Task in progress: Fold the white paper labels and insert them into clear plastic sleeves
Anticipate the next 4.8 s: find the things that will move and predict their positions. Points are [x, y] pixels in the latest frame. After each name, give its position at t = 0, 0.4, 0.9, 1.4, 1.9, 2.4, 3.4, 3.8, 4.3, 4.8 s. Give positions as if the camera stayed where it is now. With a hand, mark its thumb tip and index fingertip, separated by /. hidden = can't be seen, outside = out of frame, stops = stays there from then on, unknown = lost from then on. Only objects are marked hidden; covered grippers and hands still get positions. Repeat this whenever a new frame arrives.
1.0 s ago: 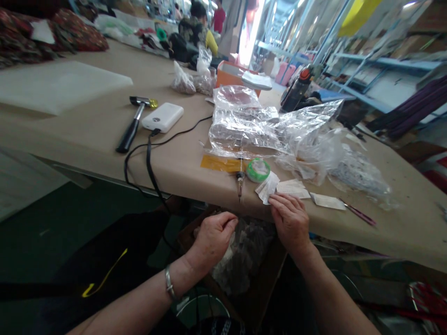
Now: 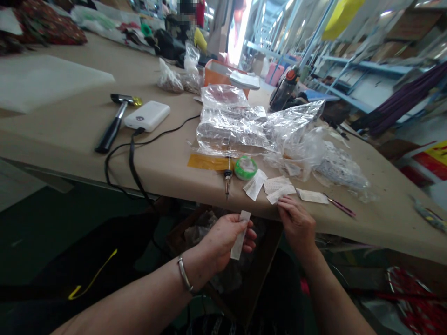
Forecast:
white paper label: [240, 235] [243, 242] [244, 243] [241, 240] [239, 234] [234, 243] [245, 247] [237, 238] [232, 241] [232, 256]
left hand: [250, 222]/[253, 224] [254, 228]/[257, 230] [252, 228]/[255, 230] [250, 229]/[249, 232] [249, 228]/[248, 230] [241, 224]/[242, 225] [254, 230]/[255, 232] [246, 227]/[244, 224] [241, 224]/[240, 228] [244, 234]/[249, 240]
right hand: [280, 209]/[275, 204] [275, 206]/[271, 200] [281, 207]/[278, 206] [246, 255]/[237, 258] [244, 255]/[233, 254] [243, 177]/[246, 162] [315, 219]/[311, 214] [243, 252]/[234, 251] [237, 258]/[227, 257] [240, 228]/[243, 231]

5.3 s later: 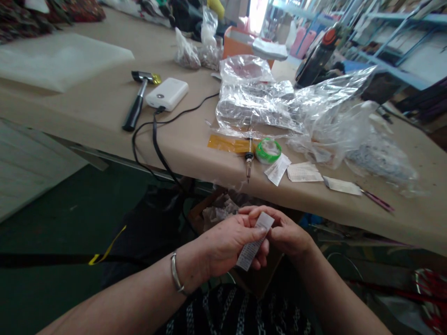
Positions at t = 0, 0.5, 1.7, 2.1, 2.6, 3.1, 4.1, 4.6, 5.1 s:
white paper label: [254, 241] [253, 241] [246, 196] [246, 188] [246, 187] [246, 191] hidden hidden hidden
white paper label: hidden hidden hidden hidden hidden hidden [268, 208] [262, 217] [267, 217]
left hand: [273, 229]/[271, 240] [273, 230]/[269, 241] [252, 199]/[255, 205] [245, 186]/[249, 192] [244, 184]/[248, 190] [245, 186]/[248, 193] [280, 198]/[281, 202] [273, 203]/[275, 207] [275, 207]/[281, 208]
right hand: [267, 234]/[252, 219] [262, 228]/[256, 208] [251, 195]/[251, 198] [251, 188]/[249, 191] [251, 186]/[250, 188] [252, 191]/[251, 187] [277, 223]/[269, 219] [303, 194]/[297, 186] [272, 232]/[264, 234]

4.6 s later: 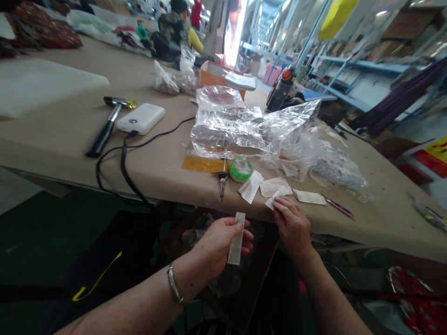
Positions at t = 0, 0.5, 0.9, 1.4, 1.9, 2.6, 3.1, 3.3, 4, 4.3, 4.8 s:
white paper label: [237, 238] [240, 238] [237, 245] [238, 248] [233, 242] [232, 254] [235, 274] [234, 271] [221, 316] [220, 322] [217, 312]
left hand: [246, 223]/[249, 226] [248, 227]/[252, 228] [248, 227]/[252, 231] [247, 230]/[251, 236] [242, 230]/[244, 232] [244, 235]/[249, 242] [255, 255]/[254, 267] [251, 253]/[250, 267] [240, 289]/[242, 302] [239, 291]/[243, 305] [235, 280]/[239, 290]
right hand: [275, 210]/[270, 202] [245, 254]/[238, 257] [264, 238]/[260, 224] [307, 218]/[304, 211] [239, 262]/[229, 264] [250, 246]/[247, 226] [252, 267]/[238, 253] [245, 261]/[231, 241] [235, 292]/[227, 269] [234, 293]/[224, 274] [229, 287]/[223, 262]

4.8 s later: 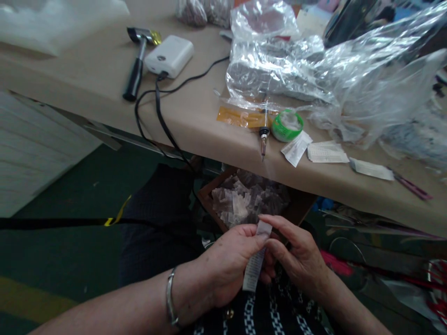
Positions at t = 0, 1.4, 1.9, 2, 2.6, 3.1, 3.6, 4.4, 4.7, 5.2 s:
white paper label: [256, 256] [248, 214] [249, 215] [251, 212] [257, 176] [260, 167] [261, 164] hidden hidden hidden
white paper label: hidden hidden hidden hidden hidden hidden hidden [298, 145] [300, 145] [298, 160]
left hand: [275, 234]/[278, 244] [257, 198]/[260, 197] [264, 203]/[265, 214] [265, 202]/[265, 216] [260, 177]/[264, 181] [258, 164]/[262, 172] [258, 161]/[261, 170] [246, 171]/[249, 166] [264, 181]/[267, 188] [291, 164]/[300, 170]
right hand: [268, 239]/[261, 216] [244, 246]/[261, 197] [265, 198]/[261, 198] [260, 196]/[259, 199] [261, 175]/[261, 179] [264, 167]/[263, 170] [264, 164]/[263, 167] [292, 169]/[294, 157] [299, 166]/[294, 161] [296, 183]/[290, 181]

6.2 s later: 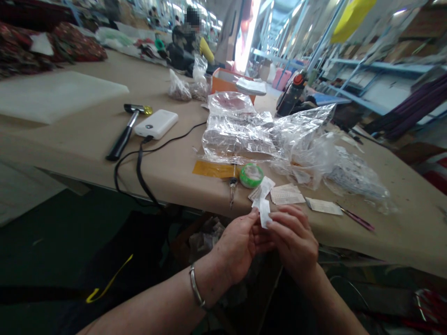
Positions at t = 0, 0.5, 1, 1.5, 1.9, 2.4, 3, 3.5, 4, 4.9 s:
white paper label: [265, 213] [260, 250] [260, 248] [258, 249] [255, 254] [255, 258] [248, 251] [248, 260] [250, 281] [240, 267]
white paper label: hidden [288, 195] [276, 230] hidden hidden hidden hidden hidden hidden hidden
white paper label: hidden hidden hidden hidden [325, 205] [328, 213] hidden hidden hidden hidden
left hand: [261, 212]/[270, 218] [272, 234]/[272, 239] [269, 234]/[273, 235] [267, 236]/[269, 237] [263, 237]/[266, 241] [264, 240]/[267, 244] [256, 239]/[257, 239] [258, 240]/[264, 246] [269, 263]/[269, 282] [257, 253]/[256, 262]
right hand: [270, 229]/[264, 228] [279, 218]/[284, 199] [281, 240]/[273, 238] [261, 265]/[252, 265] [304, 226]/[319, 206] [328, 230]/[325, 227] [254, 269]/[246, 270] [264, 258]/[263, 238] [264, 273]/[254, 260] [250, 250]/[244, 232]

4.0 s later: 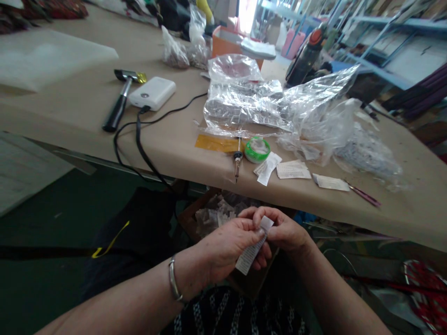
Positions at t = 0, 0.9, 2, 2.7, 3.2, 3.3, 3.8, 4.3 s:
white paper label: [254, 245] [244, 233] [234, 190] [234, 187] [233, 189] [230, 193] hidden hidden
white paper label: hidden hidden hidden hidden hidden [264, 166] [268, 165] [243, 211]
left hand: [272, 230]/[271, 246] [261, 221]/[260, 229] [232, 189]/[237, 195] [231, 183]/[235, 191] [230, 185]/[234, 193] [228, 187]/[232, 191] [240, 204]/[242, 211] [260, 200]/[258, 205]
right hand: [268, 238]/[257, 228] [253, 219]/[248, 203] [238, 191]/[237, 194] [239, 186]/[238, 189] [241, 191]/[238, 189] [249, 195]/[246, 192] [269, 188]/[261, 184] [258, 195]/[251, 182]

